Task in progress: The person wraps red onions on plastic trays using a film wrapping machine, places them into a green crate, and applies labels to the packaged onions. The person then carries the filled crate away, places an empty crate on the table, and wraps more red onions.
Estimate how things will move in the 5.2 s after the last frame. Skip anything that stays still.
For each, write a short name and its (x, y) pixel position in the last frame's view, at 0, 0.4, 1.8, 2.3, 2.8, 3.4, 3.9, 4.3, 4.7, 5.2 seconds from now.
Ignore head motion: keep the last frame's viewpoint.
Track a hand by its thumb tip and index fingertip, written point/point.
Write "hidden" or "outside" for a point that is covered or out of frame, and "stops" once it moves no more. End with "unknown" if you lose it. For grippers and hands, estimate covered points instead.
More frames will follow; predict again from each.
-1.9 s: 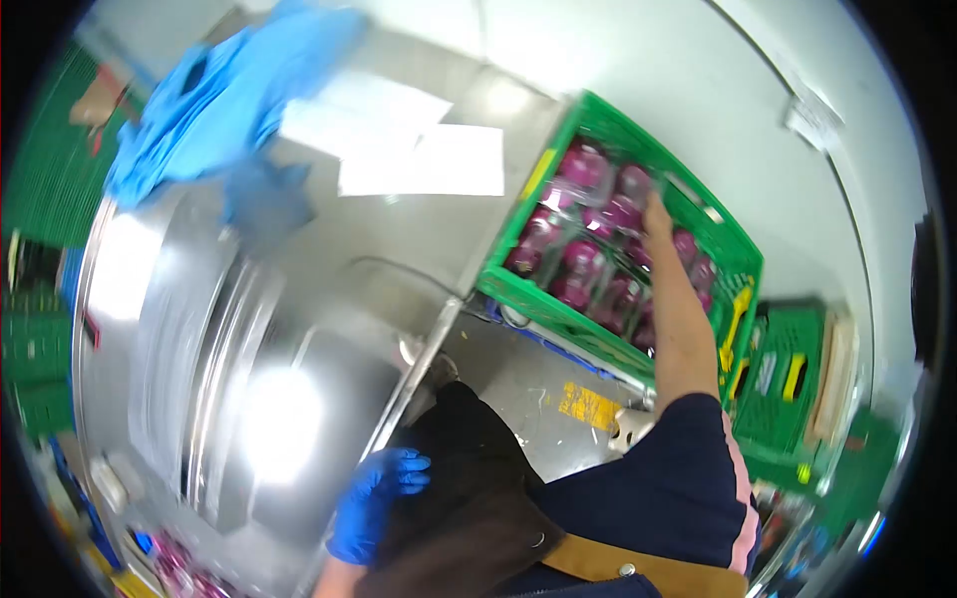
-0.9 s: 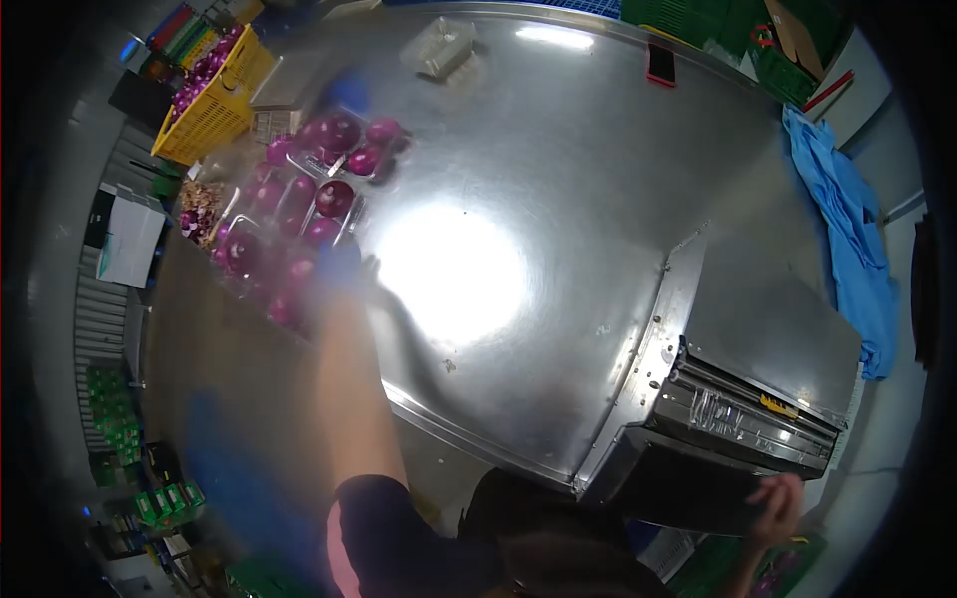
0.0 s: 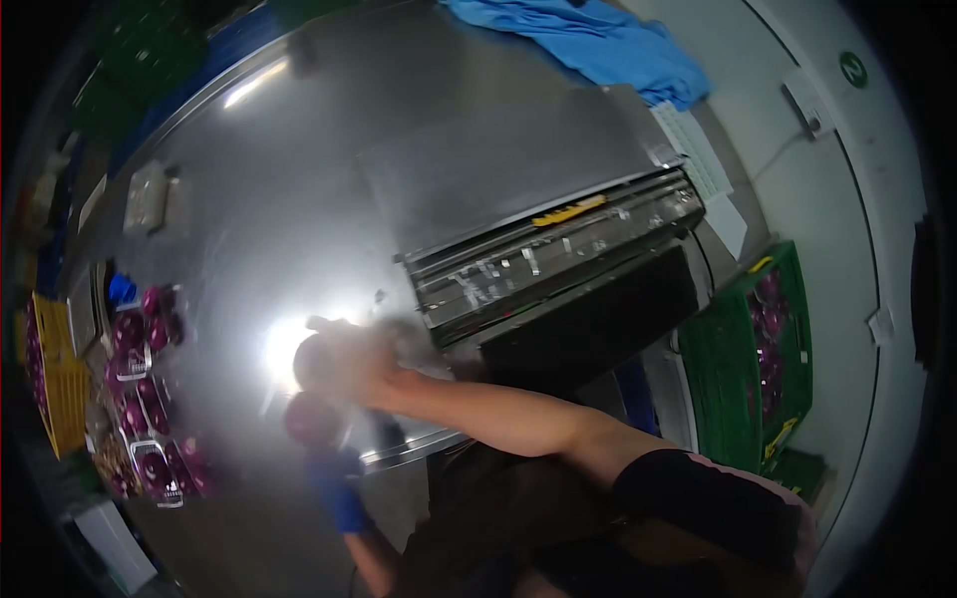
clear tray of two red onions: (317, 389) (575, 154) (680, 230) (630, 310) (573, 421) (722, 417) (804, 345) (795, 354) (788, 342) hidden
left hand: (323, 449)/(338, 453) (499, 204)/(511, 221) (579, 231)/(566, 264) (512, 328)/(507, 340) (502, 431)/(508, 437) (705, 407)/(704, 398) (772, 362)/(757, 376) (728, 351)/(715, 365) (699, 340)/(691, 355) (381, 325)/(390, 311)
right hand: (314, 383)/(316, 319) (563, 134)/(581, 112) (666, 180)/(657, 221) (656, 260)/(658, 277) (590, 394)/(583, 394) (719, 371)/(705, 344) (801, 364)/(788, 356) (794, 368)/(791, 370) (791, 359)/(782, 362) (791, 321)/(794, 316)

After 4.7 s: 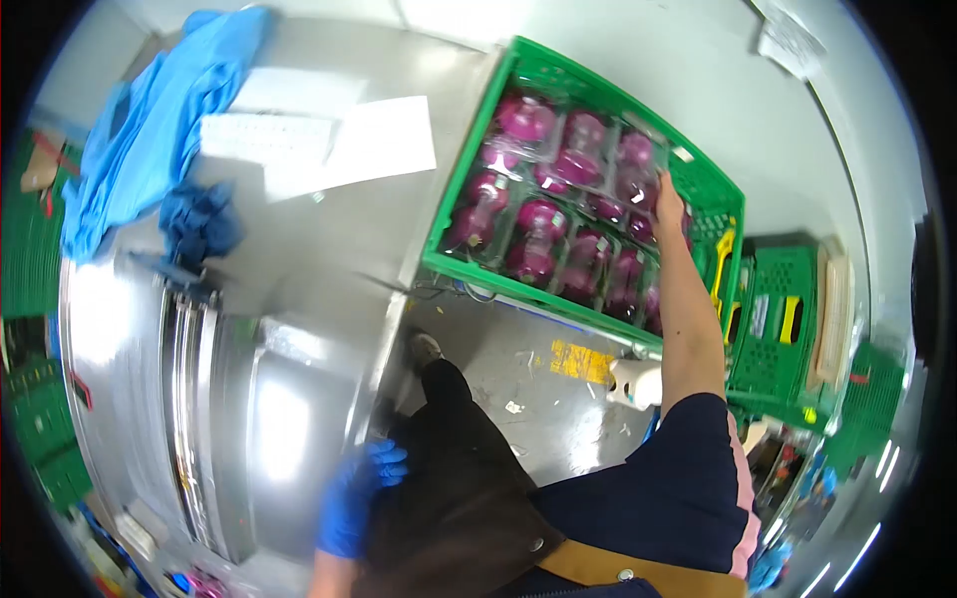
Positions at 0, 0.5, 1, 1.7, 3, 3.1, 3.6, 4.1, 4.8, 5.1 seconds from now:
clear tray with one large red onion: outside outside outside outside (133, 451) (133, 451) (133, 451) (133, 451) (191, 544) (255, 516)
left hand: (355, 457)/(387, 446) (210, 585)/(209, 571) outside outside (189, 553)/(165, 537) (194, 556)/(173, 539) (196, 538)/(181, 521) outside/(162, 595) (166, 569)/(189, 564) (230, 543)/(242, 539)
right hand: (664, 174)/(656, 179) (610, 144)/(613, 129) (269, 582)/(268, 589) (280, 578)/(280, 576) (157, 424)/(124, 424) (180, 407)/(155, 428) (181, 421)/(169, 432) (94, 455)/(91, 455) (148, 513)/(181, 509) (233, 480)/(233, 465)

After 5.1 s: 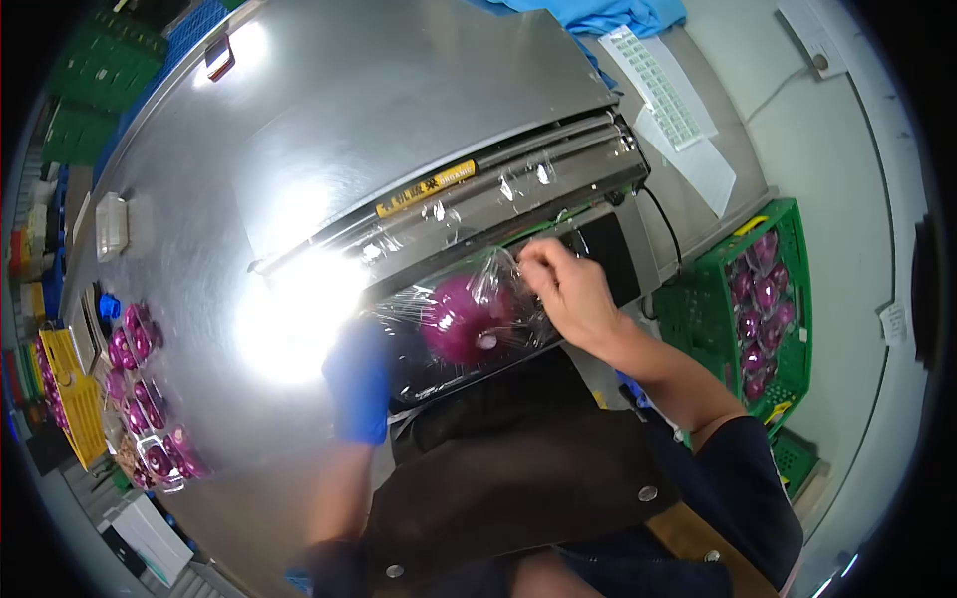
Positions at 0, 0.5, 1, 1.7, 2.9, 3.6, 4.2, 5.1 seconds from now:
clear tray with one large red onion: (461, 321) (488, 408) (530, 462) (691, 397) (768, 365) hidden hidden hidden
clear tray of two red onions: (185, 453) (185, 453) (185, 453) (185, 453) (185, 453) (185, 453) (198, 435) (308, 152)
left hand: (366, 325)/(374, 332) (391, 428)/(385, 439) (453, 419)/(453, 377) (716, 382)/(706, 336) (687, 366)/(689, 341) (199, 445)/(199, 437) (222, 450)/(224, 450) (250, 222)/(252, 195)
right hand: (526, 269)/(533, 257) (584, 356)/(595, 366) (500, 450)/(475, 446) (710, 399)/(668, 364) (783, 365)/(783, 364) (411, 408)/(405, 403) (266, 424)/(263, 419) (329, 127)/(388, 67)

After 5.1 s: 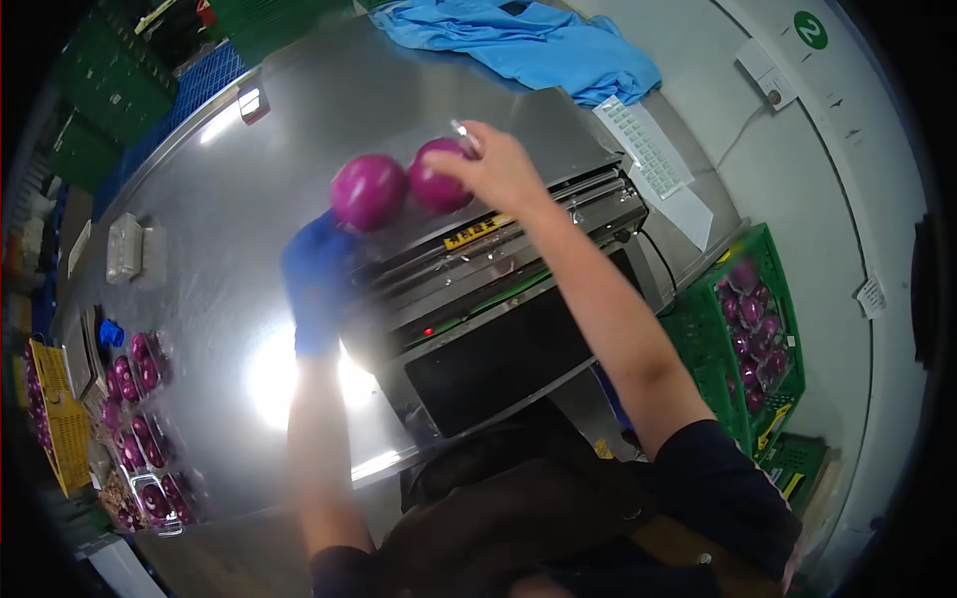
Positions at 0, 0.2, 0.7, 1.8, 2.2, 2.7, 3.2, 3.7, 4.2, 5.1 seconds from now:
clear tray of two red onions: (404, 182) (459, 174) (457, 172) (526, 343) (520, 356) (526, 438) (610, 469) (710, 383) (791, 401) (772, 398)
left hand: (348, 234)/(345, 213) (401, 223)/(399, 210) (391, 310)/(414, 280) (451, 336)/(445, 343) (389, 382)/(396, 409) (495, 428)/(499, 436) (624, 404)/(640, 384) (721, 365)/(712, 347) (692, 374)/(687, 382) (701, 364)/(694, 375)
right hand: (431, 162)/(464, 125) (491, 152)/(511, 133) (593, 214)/(574, 208) (581, 273)/(578, 295) (601, 282)/(610, 299) (543, 407)/(534, 412) (582, 425)/(571, 408) (740, 409)/(717, 394) (791, 414)/(783, 418) (777, 413)/(756, 419)

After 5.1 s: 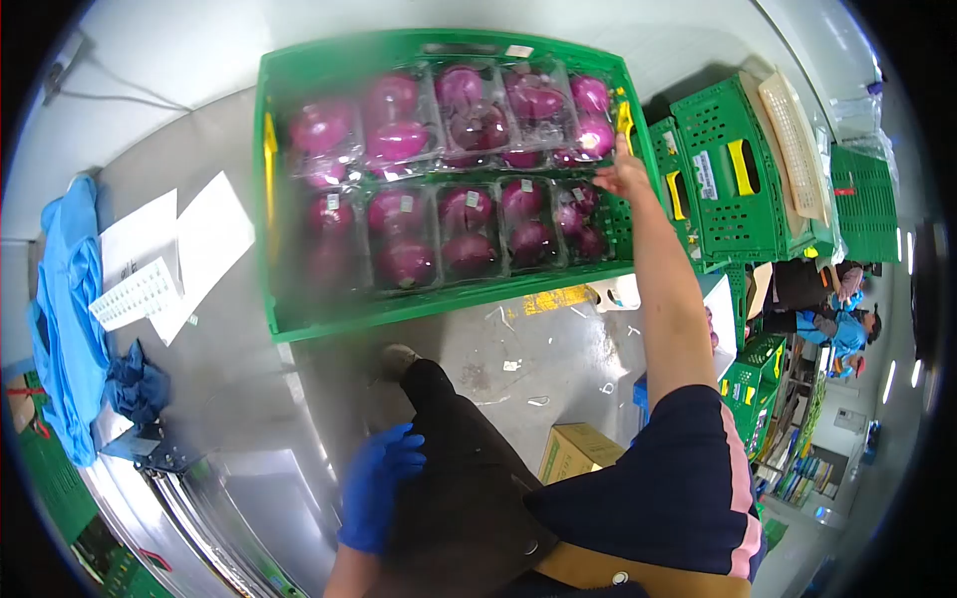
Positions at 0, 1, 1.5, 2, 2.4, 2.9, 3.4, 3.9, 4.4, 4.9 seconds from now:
clear tray of two red onions: outside outside outside outside outside outside outside (208, 587) outside (378, 587)
left hand: (381, 447)/(402, 433) outside outside outside outside outside outside outside outside outside
right hand: (620, 132)/(603, 163) outside outside outside outside outside/(184, 571) (207, 572)/(211, 570) (168, 576)/(154, 548) outside/(274, 586) (298, 557)/(320, 553)

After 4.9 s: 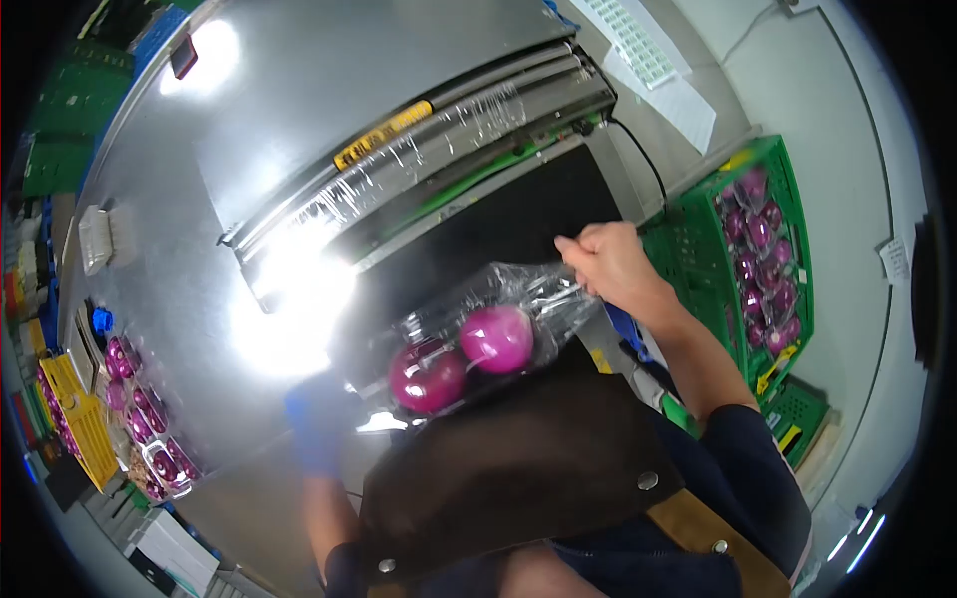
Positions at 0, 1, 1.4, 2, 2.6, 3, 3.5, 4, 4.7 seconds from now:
clear tray of two red onions: (461, 359) (531, 421) (733, 227) (766, 243) hidden hidden hidden hidden hidden
clear tray with one large red onion: (165, 466) (165, 466) (165, 466) (165, 466) (165, 466) (165, 466) (160, 465) (167, 349) (331, 81)
left hand: (337, 366)/(345, 395) (566, 379)/(578, 346) (633, 292)/(646, 298) (412, 303)/(449, 290) (202, 479)/(200, 474) (203, 485)/(206, 486) (181, 493)/(180, 489) (142, 405)/(149, 401) (280, 174)/(278, 162)
right hand: (561, 245)/(578, 272) (594, 366)/(573, 292) (777, 233)/(752, 225) (722, 174)/(717, 173) (395, 334)/(401, 325) (307, 384)/(314, 388) (299, 385)/(306, 387) (156, 366)/(175, 302) (408, 40)/(413, 43)

